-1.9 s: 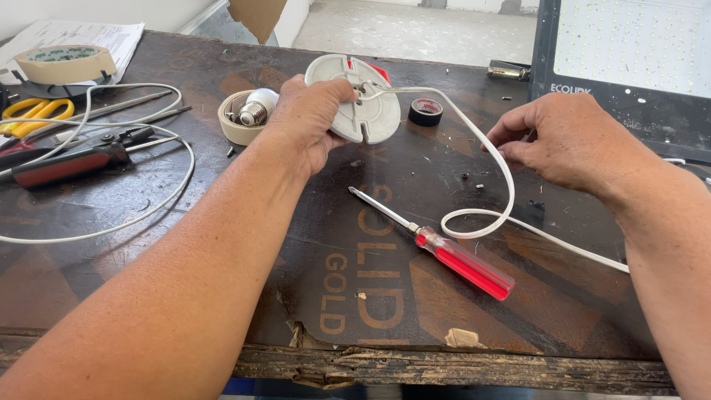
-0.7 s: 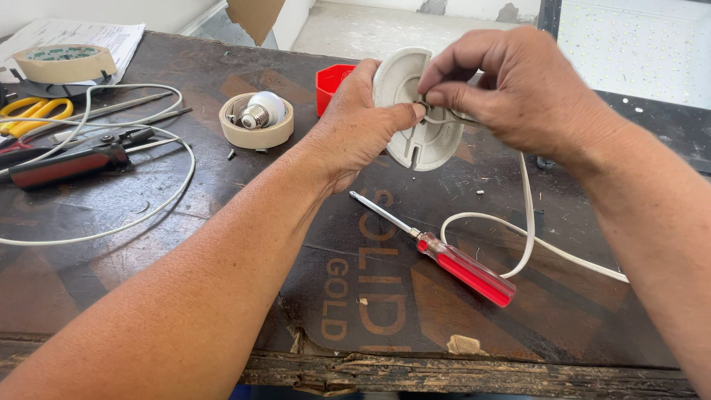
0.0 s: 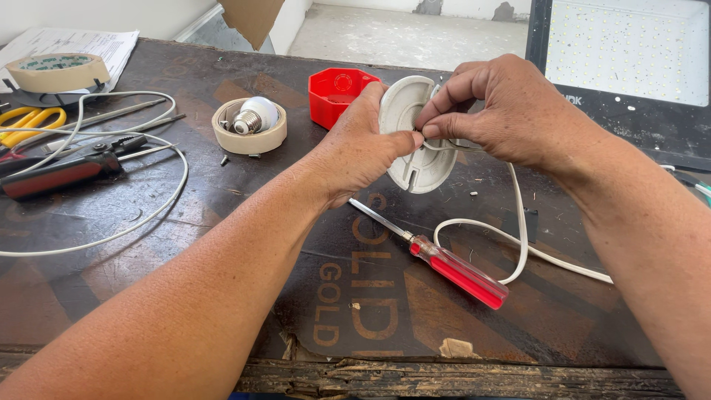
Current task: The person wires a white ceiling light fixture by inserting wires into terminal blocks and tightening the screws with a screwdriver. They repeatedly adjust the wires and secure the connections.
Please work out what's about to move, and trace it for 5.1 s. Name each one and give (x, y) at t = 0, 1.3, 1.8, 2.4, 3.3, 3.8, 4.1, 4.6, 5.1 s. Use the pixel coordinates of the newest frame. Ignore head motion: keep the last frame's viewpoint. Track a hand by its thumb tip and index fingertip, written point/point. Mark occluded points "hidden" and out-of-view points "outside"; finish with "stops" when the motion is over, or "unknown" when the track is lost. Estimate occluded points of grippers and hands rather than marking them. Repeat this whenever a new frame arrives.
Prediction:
white round light fixture base: (419, 133) (412, 143) (413, 151) (411, 157) (417, 154) (421, 156) stops
white two-core cable: (523, 244) (525, 258) (524, 260) (526, 260) (528, 255) (526, 254) (525, 250) stops
left hand: (422, 138)/(408, 105) (411, 151)/(393, 109) (402, 161)/(387, 100) (421, 146)/(414, 141) (429, 145)/(416, 146) (439, 153)/(422, 143) (444, 145)/(427, 140) (441, 142)/(429, 140) (438, 148)/(427, 145)
right hand: (429, 131)/(428, 125) (424, 147)/(426, 142) (422, 149)/(428, 147) (429, 139)/(433, 132) (432, 141)/(440, 143) (440, 130)/(446, 134) (448, 127)/(447, 125) (450, 138)/(451, 131) (447, 144)/(454, 140)

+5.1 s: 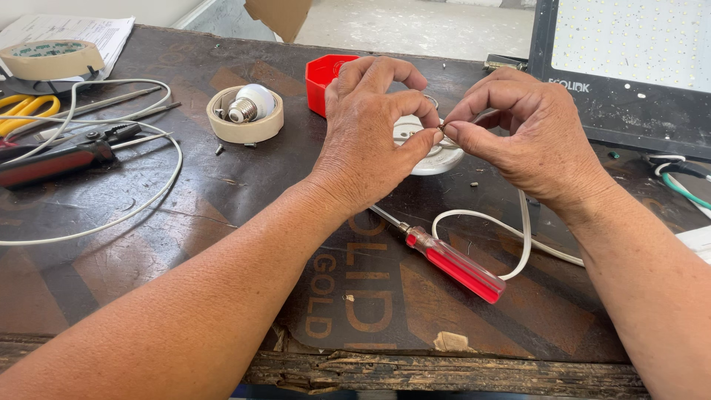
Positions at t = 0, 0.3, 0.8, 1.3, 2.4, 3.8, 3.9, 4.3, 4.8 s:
white round light fixture base: (424, 143) (424, 143) (424, 143) (424, 143) (419, 141) (414, 139) (414, 141) (415, 138) (412, 131)
white two-core cable: (527, 240) (529, 241) (529, 241) (528, 241) (532, 242) (536, 243) stops
left hand: (439, 138)/(427, 134) (436, 137)/(428, 133) (437, 131)/(431, 123) (434, 135)/(430, 132) (392, 98)/(373, 137) (397, 144)/(398, 118) (398, 145)/(407, 117) (396, 145)/(406, 111) (399, 142)/(402, 94)

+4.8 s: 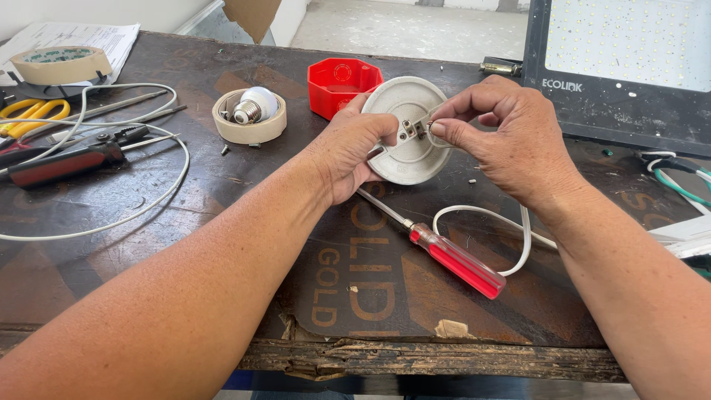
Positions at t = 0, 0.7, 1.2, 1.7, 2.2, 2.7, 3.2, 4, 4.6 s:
white round light fixture base: (407, 130) (411, 116) (413, 121) (415, 123) (417, 122) (419, 121) (418, 121) (412, 117) (409, 118)
white two-core cable: (527, 239) (521, 238) (520, 234) (519, 238) (519, 239) (519, 235) (516, 234) stops
left hand: (394, 141)/(396, 95) (415, 127)/(404, 81) (410, 122)/(400, 90) (408, 124)/(405, 93) (408, 128)/(409, 96) (426, 146)/(411, 97) (433, 146)/(411, 97) (431, 138)/(402, 90) (433, 135)/(401, 95)
right hand: (435, 131)/(439, 128) (425, 126)/(431, 120) (417, 126)/(423, 121) (422, 131)/(426, 126) (423, 130)/(428, 126) (426, 128)/(430, 124) (424, 127)/(430, 120) (422, 123)/(438, 113) (419, 127)/(431, 113)

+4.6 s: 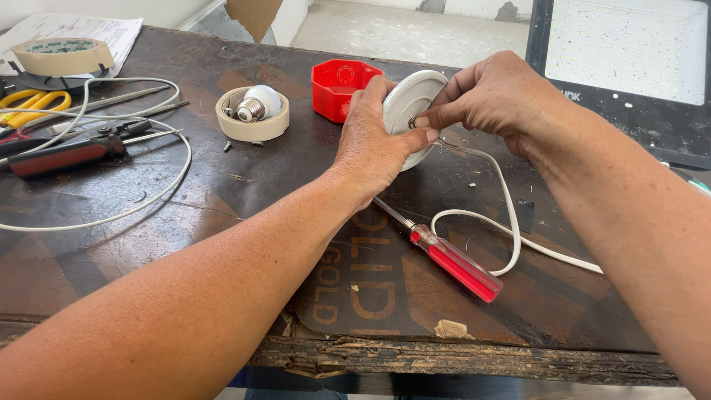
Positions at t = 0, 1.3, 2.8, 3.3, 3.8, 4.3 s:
white round light fixture base: (416, 119) (395, 122) (406, 128) (371, 107) (379, 106) (379, 108)
red-handled screwdriver: (431, 244) (431, 244) (431, 244) (456, 189) (468, 138) (468, 136)
white two-core cable: (517, 236) (510, 230) (520, 236) (476, 254) (503, 229) (501, 231)
left hand: (440, 137)/(408, 96) (406, 133)/(379, 102) (403, 126)/(383, 91) (369, 110)/(360, 83) (377, 109)/(367, 85) (379, 110)/(366, 88)
right hand: (425, 128)/(437, 115) (406, 118)/(411, 108) (435, 106)/(455, 84) (456, 199)/(468, 206) (469, 159)/(485, 141) (471, 161)/(479, 131)

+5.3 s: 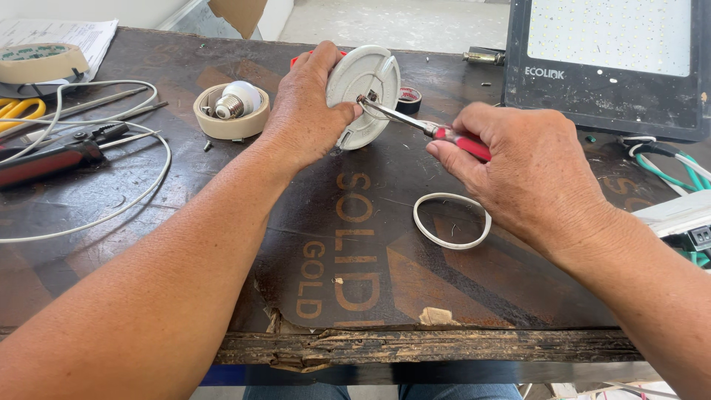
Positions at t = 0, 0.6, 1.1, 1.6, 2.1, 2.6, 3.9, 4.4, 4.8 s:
red-handled screwdriver: (447, 136) (443, 141) (441, 130) (440, 125) (434, 133) (438, 116) (436, 134) (443, 126) (436, 137)
white two-core cable: (488, 222) (485, 236) (484, 229) (485, 219) (483, 216) (483, 219) (481, 232) (484, 228) (480, 236)
left hand: (359, 110)/(346, 72) (355, 95)/(341, 79) (350, 93)/(336, 75) (347, 92)/(335, 75) (348, 91)/(334, 75) (346, 92)/(334, 77) (348, 94)/(336, 76) (349, 105)/(339, 81) (349, 103)/(339, 79)
right hand: (436, 151)/(460, 145) (426, 148)/(456, 148) (427, 143)/(449, 124) (433, 140)/(451, 124) (423, 130)/(439, 157) (430, 135)/(449, 114) (429, 149)/(447, 129) (440, 143)/(456, 124) (428, 148)/(443, 154)

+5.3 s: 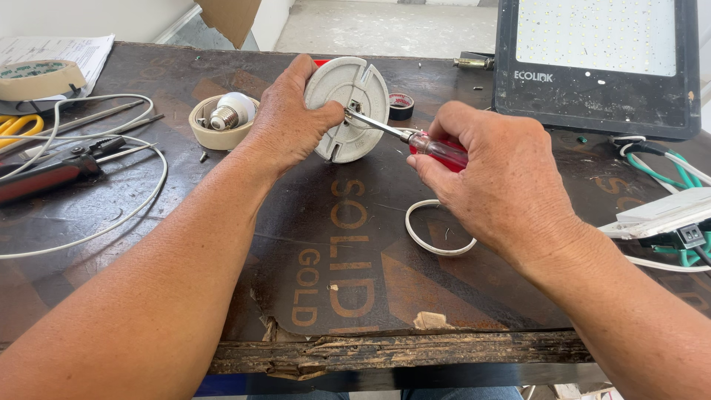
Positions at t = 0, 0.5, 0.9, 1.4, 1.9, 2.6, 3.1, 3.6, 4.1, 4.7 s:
white two-core cable: (472, 242) (475, 239) (474, 238) (475, 239) (479, 233) (477, 234) (460, 254) (454, 256) (463, 254) (478, 238)
left hand: (341, 112)/(330, 87) (342, 112)/(330, 90) (339, 112)/(329, 89) (339, 112)/(328, 93) (343, 112)/(331, 94) (342, 113)/(327, 93) (335, 108)/(326, 93) (339, 111)/(332, 90) (361, 138)/(330, 70) (369, 116)/(344, 89)
right hand: (415, 160)/(438, 148) (404, 153)/(426, 154) (414, 156)/(429, 139) (409, 152)/(431, 155) (416, 163)/(439, 145) (421, 143)/(434, 166) (408, 165)/(434, 145) (411, 161)/(429, 145) (422, 169)/(435, 140) (420, 160)/(419, 168)

